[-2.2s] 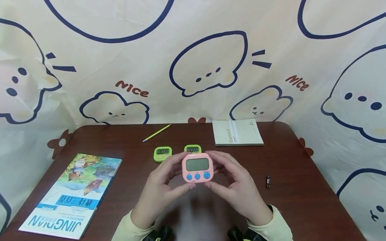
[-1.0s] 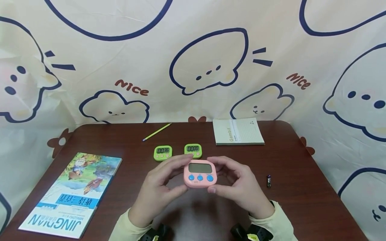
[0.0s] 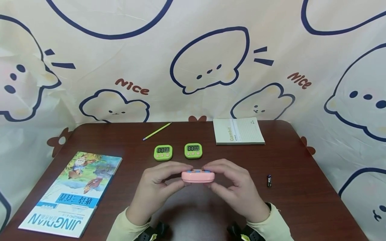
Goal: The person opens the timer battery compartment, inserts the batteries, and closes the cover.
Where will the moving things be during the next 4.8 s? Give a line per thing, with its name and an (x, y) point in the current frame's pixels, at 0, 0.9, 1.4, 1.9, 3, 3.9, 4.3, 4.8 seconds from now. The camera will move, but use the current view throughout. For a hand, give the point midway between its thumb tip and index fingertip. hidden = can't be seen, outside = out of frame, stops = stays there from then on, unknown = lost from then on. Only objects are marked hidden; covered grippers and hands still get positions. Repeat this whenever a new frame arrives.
pink digital timer: (198, 176) (200, 178) (198, 177) (205, 182) (207, 183) (208, 181) (206, 179) (202, 175)
pink battery cover: hidden (200, 167) (199, 165) (206, 171) (209, 171) (213, 167) (226, 159) (236, 162)
left hand: (187, 176) (193, 179) (191, 178) (197, 183) (201, 185) (203, 182) (199, 180) (195, 176)
right hand: (200, 176) (202, 173) (198, 178) (203, 174) (202, 173) (204, 170) (219, 160) (233, 162)

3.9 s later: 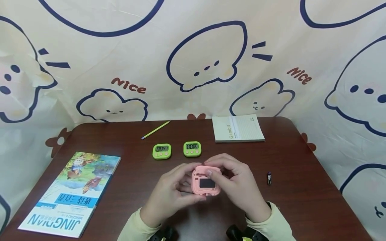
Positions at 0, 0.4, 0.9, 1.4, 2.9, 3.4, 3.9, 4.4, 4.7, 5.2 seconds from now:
pink digital timer: (206, 181) (204, 179) (199, 175) (197, 173) stops
pink battery cover: (207, 169) (221, 160) (233, 161) (225, 180) (220, 186) stops
small black battery: (269, 178) (269, 178) (269, 178) (269, 178) hidden hidden hidden (252, 173) (239, 169) (224, 165)
left hand: (200, 182) (197, 180) (193, 176) (190, 174) stops
right hand: (201, 169) (216, 159) (232, 161) (225, 182) (260, 173) (262, 173) (261, 178) (254, 170) (244, 168) (232, 166)

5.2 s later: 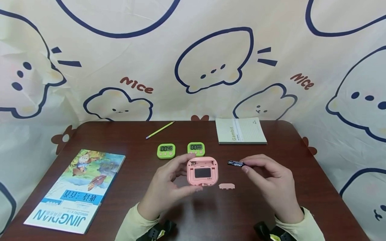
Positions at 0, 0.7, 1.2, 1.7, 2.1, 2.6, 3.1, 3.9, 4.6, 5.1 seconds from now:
pink battery cover: (227, 186) (227, 186) (227, 186) (227, 186) (227, 186) (227, 186) (227, 186) (224, 183) (211, 156) (201, 155)
small black battery: (236, 163) (204, 163) (205, 164) (204, 166) (204, 166) (205, 163) (203, 162) (203, 163) (204, 165) (204, 166)
right hand: (239, 166) (209, 167) (211, 160) (212, 162) (211, 161) (212, 161) (221, 172) (223, 184) (215, 156) (207, 154)

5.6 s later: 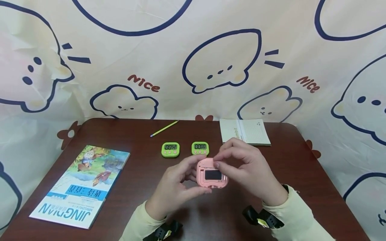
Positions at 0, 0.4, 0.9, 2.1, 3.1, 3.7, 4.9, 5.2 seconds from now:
pink digital timer: (212, 173) (210, 170) (209, 171) (210, 171) (210, 174) (204, 174) (214, 164) (223, 159)
left hand: (205, 175) (203, 171) (203, 172) (204, 172) (199, 173) (193, 169) (206, 166) (215, 161)
right hand: (211, 163) (210, 167) (210, 172) (210, 173) (210, 170) (205, 175) (215, 166) (224, 161)

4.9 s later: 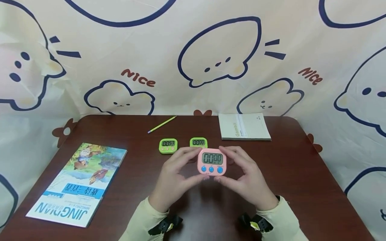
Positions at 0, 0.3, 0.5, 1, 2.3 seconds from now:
pink digital timer: (212, 162) (221, 156) (226, 156) (230, 152) (232, 145)
left hand: (203, 164) (213, 158) (217, 157) (222, 154) (224, 147)
right hand: (213, 163) (222, 157) (226, 157) (231, 153) (233, 146)

